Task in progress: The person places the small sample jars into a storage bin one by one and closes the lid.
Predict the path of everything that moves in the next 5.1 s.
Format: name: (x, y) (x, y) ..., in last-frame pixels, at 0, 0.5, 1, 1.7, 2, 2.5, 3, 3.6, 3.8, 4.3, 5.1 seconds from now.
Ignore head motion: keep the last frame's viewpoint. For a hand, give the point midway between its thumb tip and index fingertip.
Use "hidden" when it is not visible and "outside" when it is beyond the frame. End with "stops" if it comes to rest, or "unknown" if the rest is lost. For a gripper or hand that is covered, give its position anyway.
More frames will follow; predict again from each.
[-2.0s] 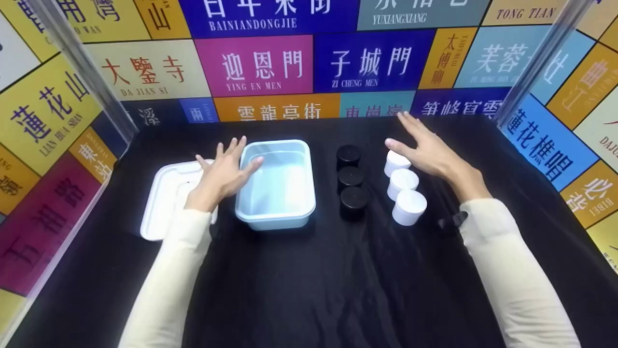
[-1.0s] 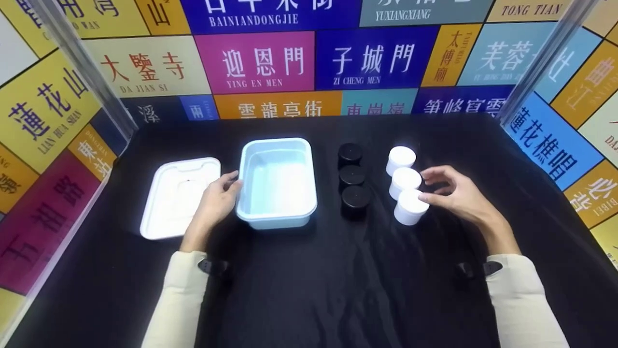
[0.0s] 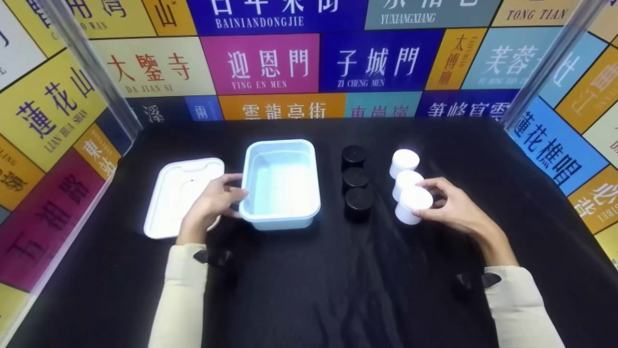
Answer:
white sample jar: (413, 205) (399, 182) (363, 170) (318, 165) (300, 169) (277, 181) (270, 194) (265, 200) stops
right hand: (421, 195) (407, 173) (371, 162) (324, 156) (308, 160) (284, 173) (276, 186) (271, 194) (271, 191) (289, 164) (371, 152)

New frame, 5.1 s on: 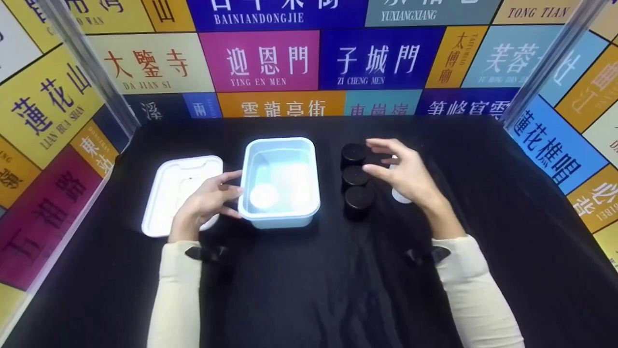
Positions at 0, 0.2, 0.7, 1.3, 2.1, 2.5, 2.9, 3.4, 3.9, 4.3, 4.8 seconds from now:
white sample jar: (401, 195) (401, 195) (401, 195) (407, 185) (404, 178) (397, 171) (384, 161) (356, 152) (332, 150) (306, 156) (283, 158)
right hand: (371, 150) (389, 153) (414, 160) (413, 178) (411, 168) (404, 161) (392, 151) (363, 142) (338, 142) (313, 148) (290, 149)

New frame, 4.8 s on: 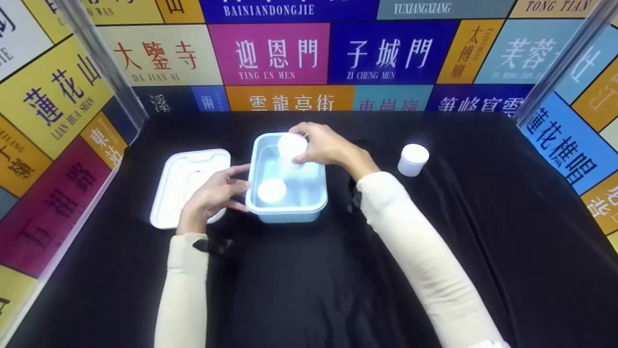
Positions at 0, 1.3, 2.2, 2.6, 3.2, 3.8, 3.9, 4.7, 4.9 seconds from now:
white sample jar: (293, 152) (274, 173) stops
right hand: (298, 143) (285, 167) (298, 153) (320, 139) (367, 135) (412, 131) (415, 135) (425, 149) (424, 149)

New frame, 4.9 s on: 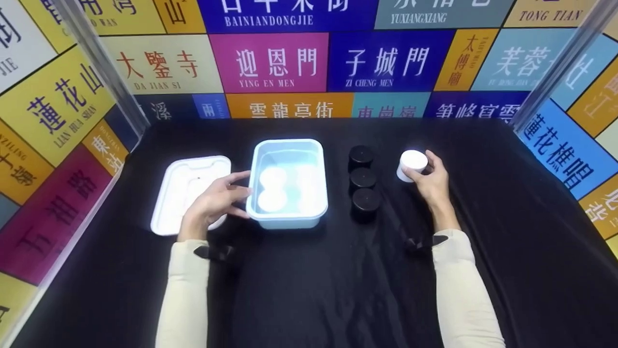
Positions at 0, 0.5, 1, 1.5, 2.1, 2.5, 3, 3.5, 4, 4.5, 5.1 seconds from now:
white sample jar: (411, 165) (412, 158) (403, 142) (366, 136) (314, 138) (299, 143) (288, 152) (283, 156) (279, 157) stops
right hand: (423, 155) (421, 147) (411, 133) (371, 127) (320, 131) (304, 136) (295, 146) (291, 151) (289, 152) (290, 157) (300, 150)

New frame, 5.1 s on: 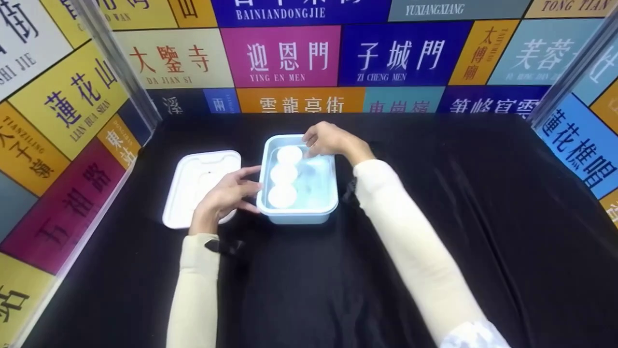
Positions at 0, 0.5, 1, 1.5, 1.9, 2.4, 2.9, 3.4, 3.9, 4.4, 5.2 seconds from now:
black sample jar: (377, 200) (377, 200) (377, 200) (377, 200) (377, 200) (376, 201) (373, 197) (356, 184) (335, 173) (318, 172) (308, 192)
right hand: (311, 145) (327, 148) (355, 157) (379, 172) (387, 188) (384, 196) (381, 193) (364, 177) (339, 165) (325, 167) (319, 188)

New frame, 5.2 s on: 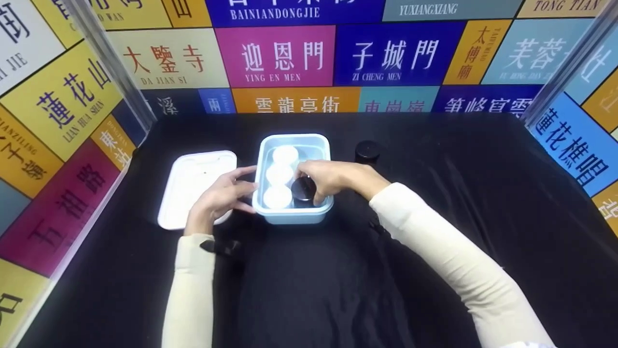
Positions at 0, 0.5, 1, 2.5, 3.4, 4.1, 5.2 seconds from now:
black sample jar: (369, 177) (369, 177) (369, 177) (369, 177) (368, 176) (362, 159) (321, 154)
right hand: (314, 188) (319, 192) (311, 182) (373, 160) (374, 168) (365, 151) (325, 146)

